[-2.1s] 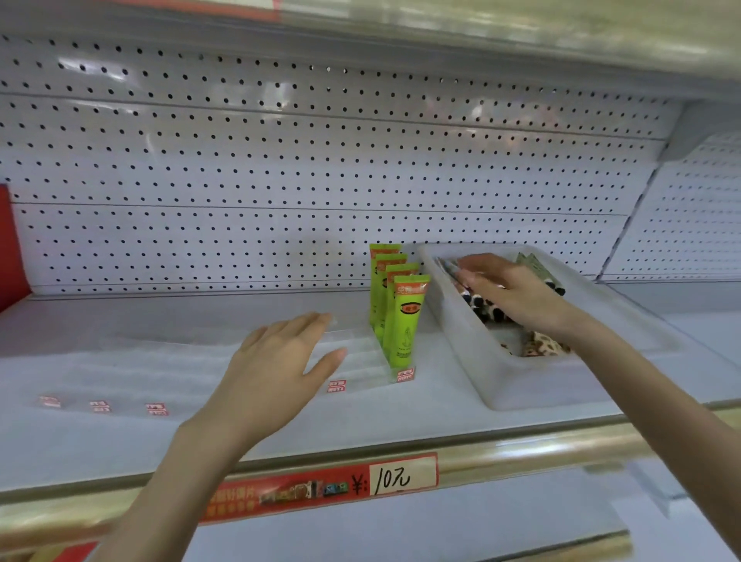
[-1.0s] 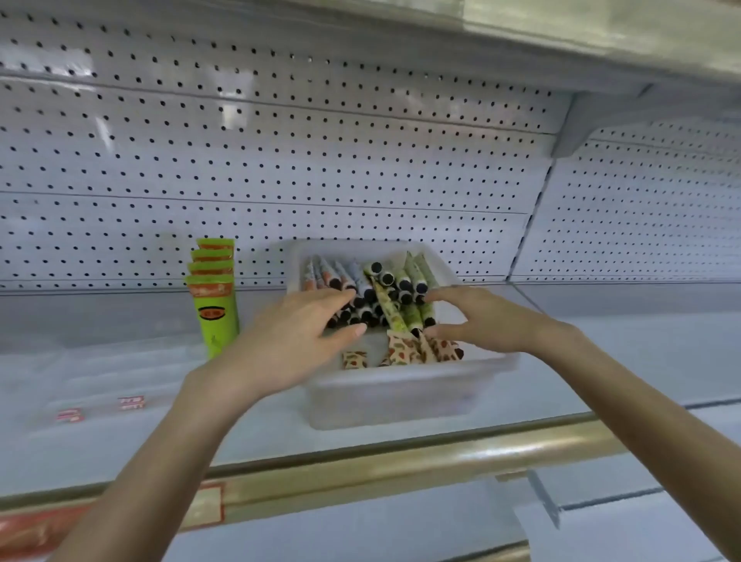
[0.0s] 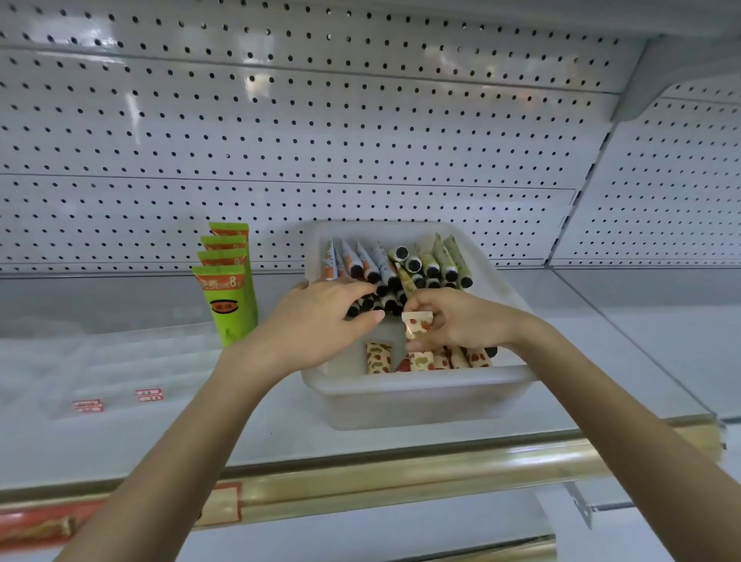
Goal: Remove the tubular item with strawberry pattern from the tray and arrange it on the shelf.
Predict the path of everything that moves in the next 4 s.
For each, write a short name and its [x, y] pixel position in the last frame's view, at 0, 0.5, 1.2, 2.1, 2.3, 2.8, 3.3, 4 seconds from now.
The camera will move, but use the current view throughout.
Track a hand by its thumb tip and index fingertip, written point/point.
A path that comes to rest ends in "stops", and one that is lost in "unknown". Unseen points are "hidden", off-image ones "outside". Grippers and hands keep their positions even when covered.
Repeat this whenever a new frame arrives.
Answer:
strawberry-pattern tube: [419, 340] [401, 274] [350, 266] [335, 265] [326, 264] [301, 267] [96, 314] outside
strawberry-pattern tube: [379, 358] [379, 358] [379, 358] [377, 348] [373, 344] [374, 334] [343, 256] outside
left hand: [386, 305]/[382, 275] [404, 295]/[401, 290] [366, 286]/[368, 269] [351, 284]/[350, 269] [346, 281]/[342, 266] [322, 290]/[313, 264] [141, 331]/[137, 301] outside
right hand: [401, 347]/[402, 326] [400, 250]/[404, 242] [384, 223]/[373, 241] [367, 367]/[365, 322] [365, 354]/[360, 313] [365, 324]/[358, 311] [350, 214]/[346, 206] [40, 225]/[45, 207]

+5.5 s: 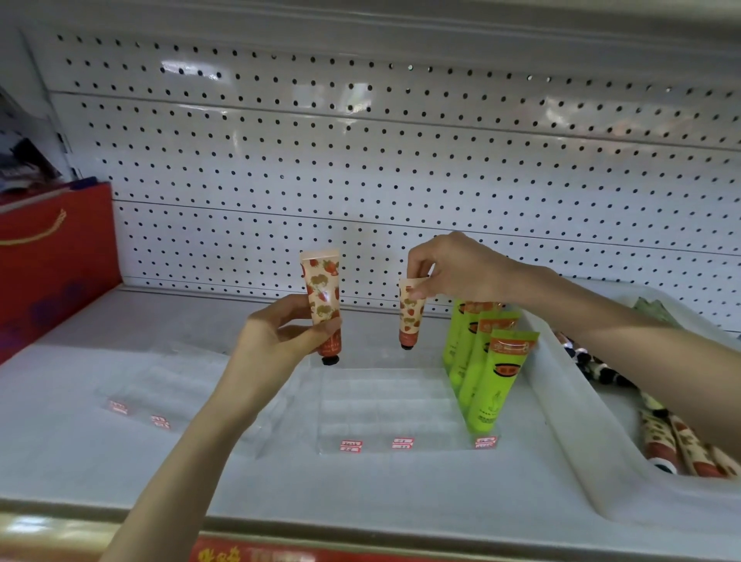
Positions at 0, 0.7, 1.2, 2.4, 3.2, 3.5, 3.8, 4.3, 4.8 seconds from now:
strawberry-pattern tube: [324, 306] [324, 317] [318, 324] [345, 324] [385, 308] [382, 322] [381, 331] [383, 337] [386, 336]
strawberry-pattern tube: [411, 313] [402, 329] [405, 337] stops
left hand: [337, 316]/[334, 304] [337, 328]/[332, 315] [330, 336]/[326, 322] [356, 338]/[348, 322] [346, 393]/[326, 346] [344, 420]/[316, 400] [344, 415]/[317, 393] [346, 418]/[328, 361] [340, 420]/[326, 353]
right hand: [407, 296]/[411, 287] [398, 312]/[405, 304] [400, 320]/[407, 309] [355, 300]/[351, 293] [383, 293]/[380, 284] [380, 309]/[376, 300] [375, 317]/[376, 310] [379, 325]/[379, 316] [382, 323]/[382, 313]

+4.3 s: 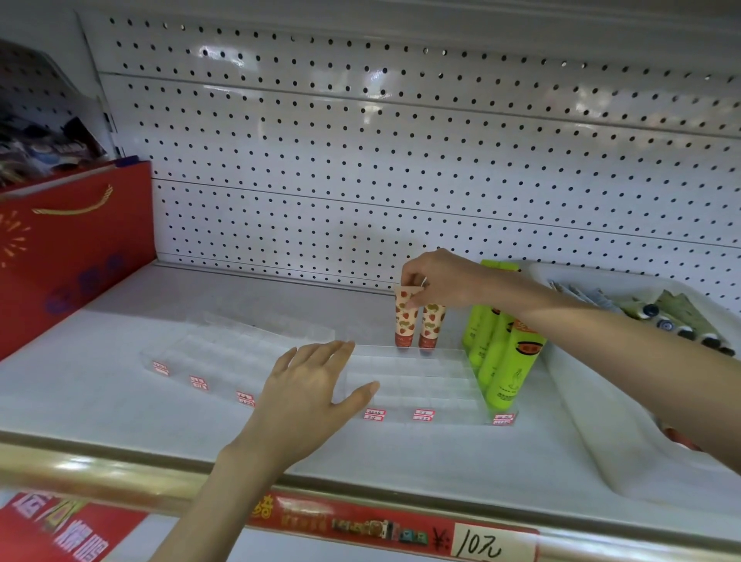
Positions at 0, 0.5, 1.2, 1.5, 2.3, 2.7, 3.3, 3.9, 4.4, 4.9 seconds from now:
strawberry-pattern tube: hidden hidden hidden hidden outside outside outside outside outside [723, 328]
left hand: [375, 383]/[355, 334] [371, 384]/[354, 326] [392, 352]/[378, 279] [467, 362]/[446, 279] outside/[712, 330] [740, 372]/[704, 338] outside/[730, 332] outside outside/[738, 339] [710, 355]/[704, 337]
right hand: [404, 304]/[404, 295] [407, 302]/[406, 293] [478, 264]/[477, 241] [620, 347]/[625, 299] outside [722, 390]/outside [740, 385]/[737, 370] outside [688, 369]/[671, 360] [654, 425]/[636, 401]

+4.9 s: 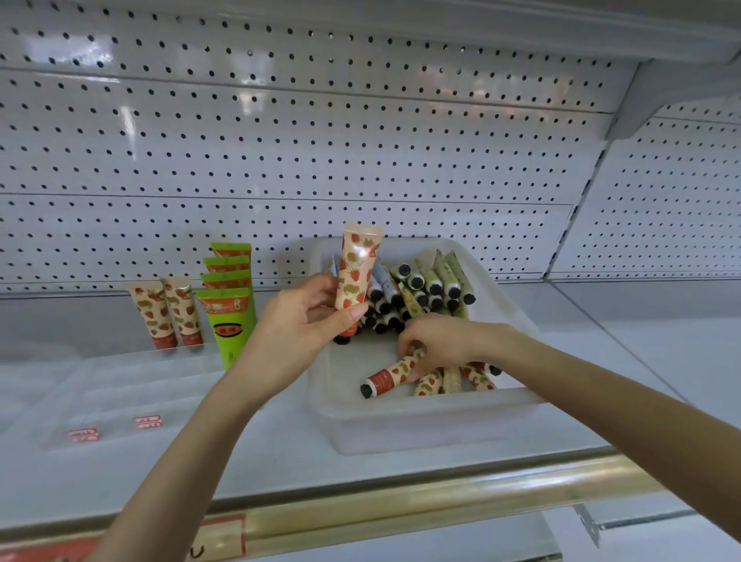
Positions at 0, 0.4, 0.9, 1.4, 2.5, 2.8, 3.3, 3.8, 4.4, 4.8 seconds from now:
strawberry-pattern tube: [354, 280] [341, 271] [213, 277] outside outside outside outside outside outside [38, 307]
strawberry-pattern tube: [393, 373] [398, 343] [406, 271] outside [110, 322] [134, 321] [162, 331] [180, 330] stops
left hand: [367, 307]/[366, 291] [355, 299]/[353, 275] [249, 313]/[243, 275] outside outside outside outside outside [16, 345]/outside outside/[30, 305]
right hand: [403, 378]/[398, 358] [389, 339]/[398, 327] [388, 213]/[388, 212] [119, 214]/[146, 198] [132, 300]/[143, 289] [140, 297]/[152, 287] [147, 310]/[157, 299] [151, 273]/[150, 273] outside [35, 297]/[36, 288]

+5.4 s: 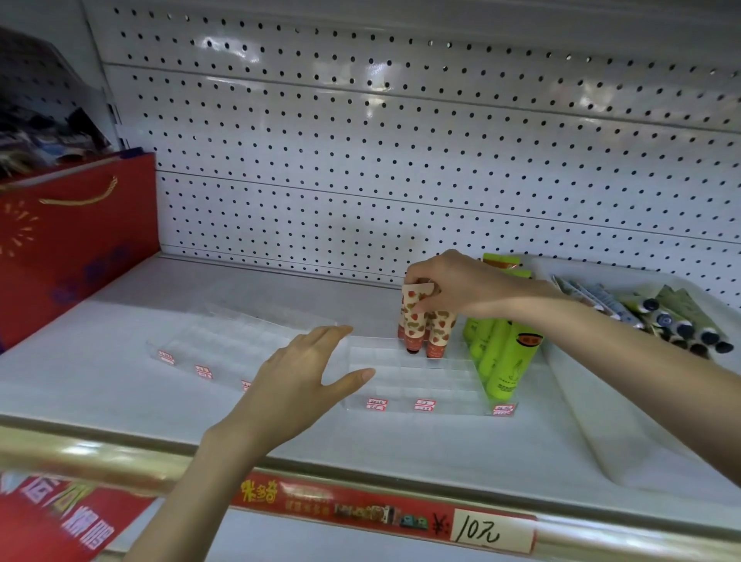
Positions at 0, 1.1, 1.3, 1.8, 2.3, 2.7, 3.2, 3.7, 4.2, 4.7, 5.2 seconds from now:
strawberry-pattern tube: hidden hidden hidden hidden hidden [666, 418] [666, 418] [674, 413] [701, 355] [703, 352] [709, 348]
strawberry-pattern tube: hidden hidden hidden hidden hidden outside outside outside outside outside [718, 433]
left hand: [374, 364]/[358, 314] [381, 365]/[365, 316] [379, 368]/[362, 318] [376, 357]/[360, 306] [510, 343]/[484, 268] outside/[723, 318] outside/[729, 334] [716, 361]/[694, 320] [722, 360]/[685, 322] [722, 367]/[707, 348] [720, 360]/[723, 342]
right hand: [412, 305]/[412, 301] [412, 311]/[410, 305] [419, 307]/[412, 300] [416, 284]/[414, 273] [617, 360]/[610, 298] outside [686, 404]/[666, 376] [667, 428]/[653, 398] [708, 335]/[709, 333] outside/[710, 318] [685, 447]/[667, 411]

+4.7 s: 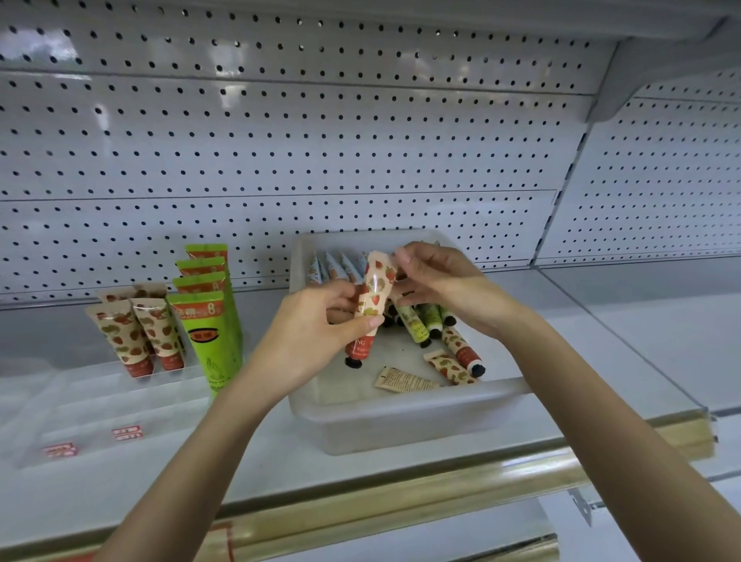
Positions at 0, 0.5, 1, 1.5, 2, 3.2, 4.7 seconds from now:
strawberry-pattern tube: [370, 307] [356, 305] [357, 297] [315, 270] [132, 312] outside outside
strawberry-pattern tube: [405, 381] [399, 380] [417, 370] [383, 308] [313, 297] [41, 349] [3, 380]
left hand: [382, 318]/[377, 301] [371, 314]/[364, 296] [369, 308]/[364, 291] [330, 285]/[325, 259] [153, 323]/[158, 297] outside outside
right hand: [395, 256]/[381, 272] [406, 395]/[400, 364] [404, 378]/[394, 353] [371, 300]/[364, 277] [315, 276]/[318, 255] [79, 324]/[92, 298] [28, 283]/[25, 287]

